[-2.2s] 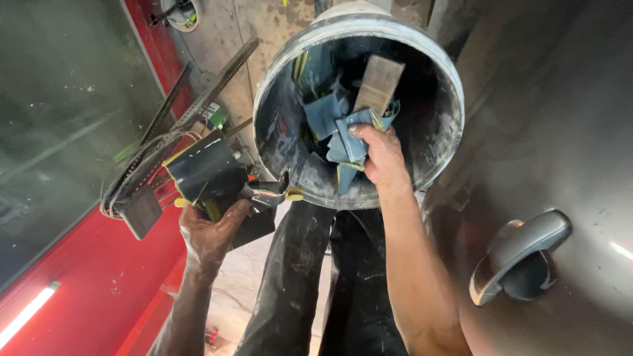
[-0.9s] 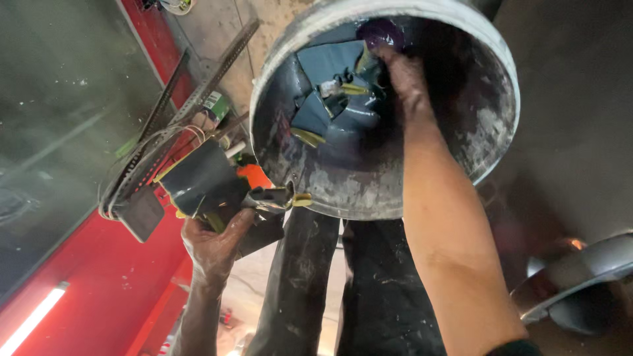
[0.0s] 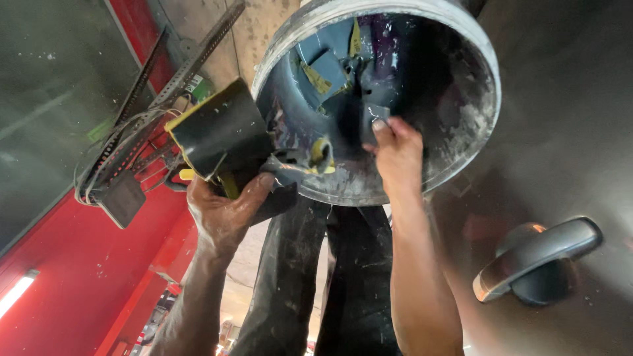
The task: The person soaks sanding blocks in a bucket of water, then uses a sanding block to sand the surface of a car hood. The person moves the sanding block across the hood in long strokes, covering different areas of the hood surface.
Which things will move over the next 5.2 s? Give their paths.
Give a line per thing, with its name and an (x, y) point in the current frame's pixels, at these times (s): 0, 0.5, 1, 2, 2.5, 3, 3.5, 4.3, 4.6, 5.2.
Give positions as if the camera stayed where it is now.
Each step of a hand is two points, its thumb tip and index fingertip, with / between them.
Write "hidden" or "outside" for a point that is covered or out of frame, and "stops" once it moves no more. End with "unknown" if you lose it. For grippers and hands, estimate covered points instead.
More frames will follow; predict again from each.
bundle of dark sandpaper with yellow toothbrush: (232, 146) (273, 134) (234, 144) (269, 145) (267, 146) (259, 152) (258, 149) (248, 147) (250, 147) (243, 162)
clump of blue and yellow sandpaper pieces: (326, 71) (326, 71) (326, 71) (326, 71) (326, 71) (326, 71) (326, 71) (353, 106) (351, 80) (353, 64)
small gray sandpaper piece: (376, 123) (388, 145) (273, 177) hidden hidden hidden hidden hidden hidden hidden
purple cloth: (384, 44) (384, 44) (384, 44) (394, 29) (328, 109) (350, 87) (350, 87) (300, 117) (314, 75) (314, 75)
left hand: (267, 176)/(247, 153) (295, 167)/(269, 138) (264, 181)/(261, 165) (261, 158)/(263, 139) (256, 157)/(259, 139) (254, 163)/(259, 148) (254, 161)/(257, 146) (248, 157)/(256, 147) (260, 169)/(262, 152) (239, 170)/(243, 153)
right hand: (374, 123)/(369, 123) (403, 145)/(392, 130) (280, 210)/(276, 184) (376, 31)/(416, 24) (310, 164)/(322, 150) (375, 39)/(427, 12) (370, 62)/(372, 42) (324, 138)/(329, 118) (331, 151)/(333, 150) (367, 51)/(385, 32)

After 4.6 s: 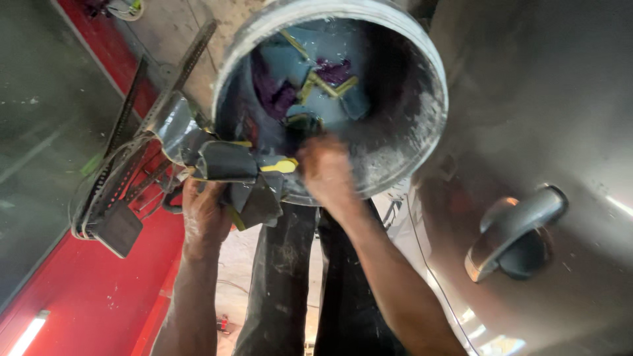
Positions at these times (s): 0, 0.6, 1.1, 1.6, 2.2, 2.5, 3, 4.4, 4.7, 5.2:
bundle of dark sandpaper with yellow toothbrush: (223, 161) (219, 177) (223, 163) (221, 161) (218, 180) (227, 182) (239, 181) (228, 184) (224, 188) (227, 178)
clump of blue and yellow sandpaper pieces: (316, 84) (320, 69) (335, 107) (337, 111) (355, 94) (299, 66) stops
left hand: (236, 181)/(235, 165) (216, 186)/(218, 168) (222, 173)/(221, 157) (219, 173)/(218, 156) (216, 191)/(213, 172) (225, 194)/(223, 176) (237, 192)/(235, 176) (229, 195)/(229, 178) (235, 201)/(232, 181) (245, 197)/(245, 185)
right hand: (308, 155)/(310, 155) (330, 55)/(345, 34) (323, 131)/(324, 113) (352, 106)/(337, 104) (387, 69)/(371, 67) (338, 29)/(369, 24) (309, 125)/(325, 98) (301, 75)/(314, 41) (302, 79)/(304, 75) (275, 158)/(278, 117)

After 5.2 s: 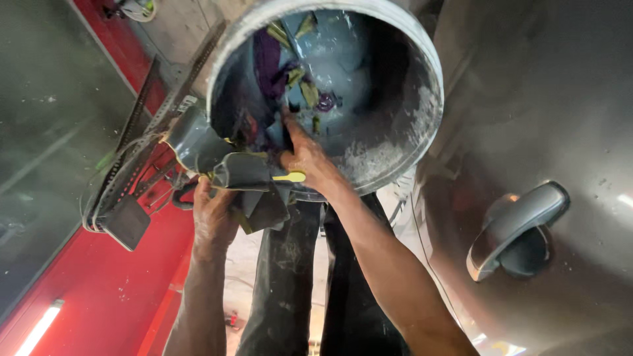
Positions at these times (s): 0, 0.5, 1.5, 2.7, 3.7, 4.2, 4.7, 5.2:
bundle of dark sandpaper with yellow toothbrush: (232, 168) (227, 175) (236, 178) (249, 196) (240, 187) (241, 187) (230, 188) (237, 200)
clump of blue and yellow sandpaper pieces: (302, 59) (302, 59) (297, 69) (309, 85) (312, 80) (294, 83) (287, 101) (306, 95)
left hand: (250, 188)/(249, 176) (226, 188)/(224, 171) (243, 203)/(247, 185) (246, 199)/(248, 192) (236, 194)/(237, 182) (248, 209)/(249, 192) (226, 200)/(226, 185) (229, 211)/(227, 188)
right hand: (280, 150)/(284, 109) (293, 152)/(288, 131) (300, 85)/(313, 79) (334, 31)/(356, 12) (323, 142)/(325, 140) (316, 93)/(351, 61) (274, 182)/(280, 153) (328, 25)/outside

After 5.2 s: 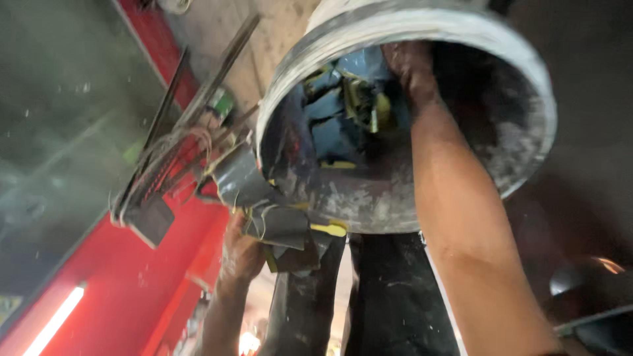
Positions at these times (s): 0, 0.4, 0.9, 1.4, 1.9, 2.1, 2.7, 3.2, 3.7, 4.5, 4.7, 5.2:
bundle of dark sandpaper with yellow toothbrush: (269, 212) (269, 208) (270, 203) (265, 205) (262, 206) (266, 205) (254, 215) (253, 219) (261, 215) (309, 126) (196, 181) (332, 136)
clump of blue and yellow sandpaper pieces: (351, 104) (348, 112) (401, 126) (373, 97) (365, 82) stops
gray folded sanding pad: hidden hidden hidden hidden hidden hidden hidden hidden hidden (464, 97) (454, 116) (435, 154)
left hand: (261, 223)/(260, 198) (263, 216)/(265, 199) (266, 213)/(269, 197) (261, 214)/(265, 200) (260, 216)/(263, 201) (274, 225)/(275, 213) (265, 235)/(266, 220) (251, 229)/(251, 210) (252, 226)/(256, 206) (304, 165)/(293, 147) (236, 221)/(227, 199) (339, 179)/(305, 126)
right hand: (382, 26)/outside (349, 90)/(355, 66) (415, 94)/(388, 94) (359, 137)/(382, 116) (324, 194)/(325, 166) (405, 78)/(414, 70) (401, 97)/(408, 90) (360, 138)/(367, 130) (353, 116)/(355, 117) (440, 153)/(446, 136) (352, 130)/(358, 118) (442, 181)/(433, 157)

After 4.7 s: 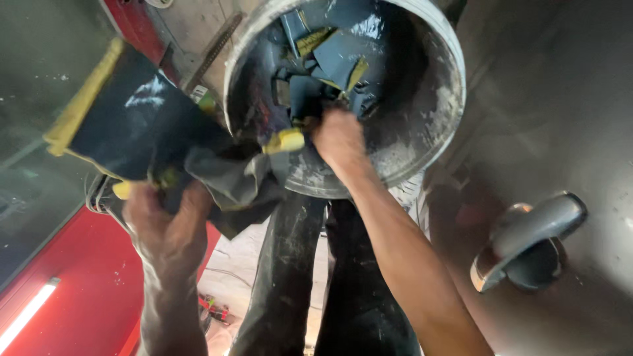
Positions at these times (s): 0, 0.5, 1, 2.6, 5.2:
bundle of dark sandpaper with yellow toothbrush: (168, 138) (296, 106) (334, 53) hidden hidden
gray folded sanding pad: (406, 95) (391, 129) (342, 123) (292, 159) outside
left hand: (207, 180)/(198, 161) (303, 147)/(270, 96) (334, 120)/(336, 110) (282, 177)/(278, 170) unknown
right hand: (323, 117)/(329, 107) (397, 153)/(390, 132) (359, 154)/(371, 123) (320, 209)/(315, 180) outside

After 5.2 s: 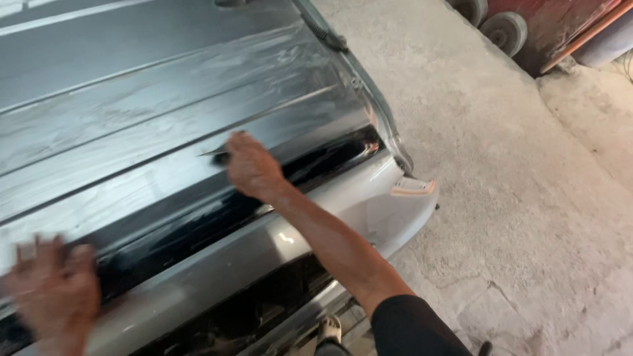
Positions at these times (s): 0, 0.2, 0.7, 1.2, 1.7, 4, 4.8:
gray folded sanding pad: (222, 155) (315, 95) (329, 92) (342, 91) (324, 99) (310, 69) (326, 98)
left hand: (87, 247)/(59, 241) (167, 234)/(133, 219) (165, 239)/(129, 222) (169, 238)/(131, 223) (161, 244)/(126, 231) (175, 241)/(137, 228) (170, 244)/(133, 228)
right hand: (238, 156)/(239, 148) (311, 104)/(319, 92) (320, 109)/(323, 98) (331, 99)/(335, 94) (311, 113)/(319, 99) (308, 81)/(309, 71) (334, 100)/(331, 84)

